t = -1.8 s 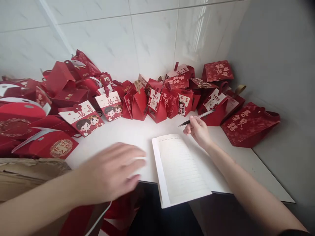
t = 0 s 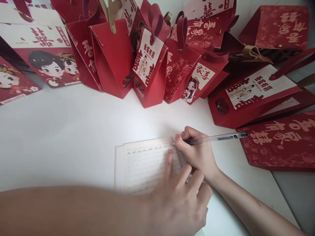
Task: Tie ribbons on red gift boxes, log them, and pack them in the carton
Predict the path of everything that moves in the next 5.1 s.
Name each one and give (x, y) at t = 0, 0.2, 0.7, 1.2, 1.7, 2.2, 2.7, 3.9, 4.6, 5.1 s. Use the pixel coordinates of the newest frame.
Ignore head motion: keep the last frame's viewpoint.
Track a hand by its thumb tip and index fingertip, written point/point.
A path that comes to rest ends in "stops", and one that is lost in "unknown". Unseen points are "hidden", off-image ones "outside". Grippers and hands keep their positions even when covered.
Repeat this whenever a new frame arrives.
white lined notepad: (148, 187) (148, 187) (148, 187) (148, 187) (148, 187) (165, 180) (182, 154) (185, 167) stops
plain red gift box with gold ribbon: (113, 59) (113, 59) (113, 59) (113, 59) (113, 59) (113, 59) (113, 59) (104, 67) (92, 59) (29, 140)
left hand: (203, 198)/(197, 190) (202, 198)/(197, 191) (203, 199)/(197, 191) (202, 191)/(194, 176) (186, 206)/(183, 197) outside/(145, 194) (112, 114)/(124, 108) (90, 51)/(87, 19) (37, 12)/(37, 8) unknown
right hand: (176, 137)/(187, 147) (176, 137)/(188, 147) (177, 137)/(188, 147) (190, 119)/(193, 121) (214, 122)/(205, 110) (205, 135)/(194, 133) (196, 142)/(186, 140) (186, 139)/(180, 145) (185, 140)/(178, 145) (186, 143)/(178, 148)

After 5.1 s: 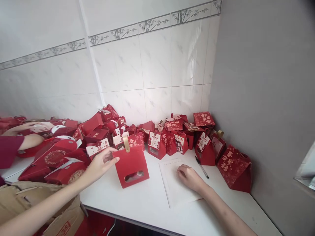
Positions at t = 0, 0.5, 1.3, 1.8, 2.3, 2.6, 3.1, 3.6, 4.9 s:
plain red gift box with gold ribbon: (131, 166) (137, 182) (131, 192) (131, 192) (131, 191) (131, 191) (134, 187) (105, 171) hidden
left hand: (121, 159)/(119, 156) (121, 173)/(121, 174) (123, 172)/(127, 169) (123, 174)/(128, 166) (124, 171)/(128, 166) (124, 171)/(127, 165) (122, 185)/(126, 175) (82, 161)/(87, 171) unknown
right hand: (181, 172)/(178, 176) (151, 170)/(150, 165) (128, 174)/(127, 173) (129, 174)/(127, 177) (129, 171)/(127, 173) (129, 171)/(126, 175) (138, 174)/(136, 165) (145, 193)/(145, 191) unknown

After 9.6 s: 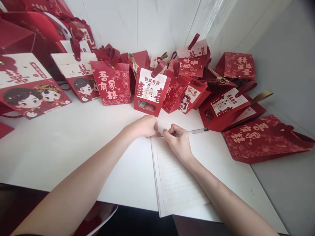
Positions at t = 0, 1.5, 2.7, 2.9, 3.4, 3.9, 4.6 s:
clear pen with black grip: (187, 132) (194, 140) (224, 154) stops
white lined notepad: (180, 176) (180, 161) stops
red window gift box with white wedding label: (151, 92) hidden (95, 186) (98, 184) (96, 189) (97, 187) (99, 186)
right hand: (165, 130)/(173, 138) (190, 125)/(183, 123) unknown

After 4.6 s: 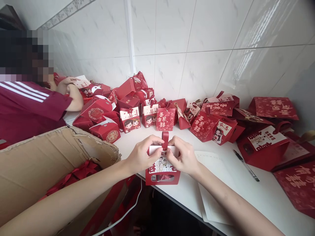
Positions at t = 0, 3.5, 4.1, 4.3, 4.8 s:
clear pen with black grip: (246, 165) (240, 157) (239, 159) (217, 147) (189, 154)
white lined notepad: (218, 187) (218, 187) (199, 194) (193, 195) (188, 185)
left hand: (160, 149)/(162, 143) (130, 135)/(135, 135) (179, 211)/(192, 195) (170, 194)/(182, 197) (161, 214)/(184, 199)
right hand: (169, 148)/(170, 152) (237, 159)/(244, 157) (238, 158)/(233, 148) (210, 149)/(208, 146) (179, 151)/(182, 154)

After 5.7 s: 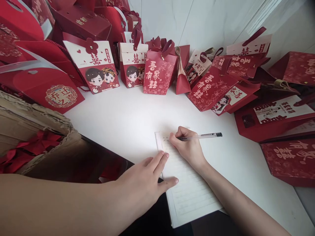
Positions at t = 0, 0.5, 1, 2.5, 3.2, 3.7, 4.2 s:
clear pen with black grip: (198, 136) (199, 135) (223, 133) hidden (233, 145) stops
red floral gift box with gold lettering: (210, 89) (210, 89) (210, 89) (176, 105) (158, 119) stops
left hand: (138, 195)/(174, 179) (139, 193)/(173, 179) (133, 196)/(171, 177) (157, 104)/(153, 88) (158, 102)/(168, 101) (162, 97)/(170, 88) (158, 95)/(165, 81)
right hand: (172, 134)/(182, 142) (173, 134)/(182, 142) (204, 118)/(207, 118) (209, 93)/(200, 97) (177, 118)/(171, 98) (175, 116)/(168, 101) (175, 115)/(177, 103)

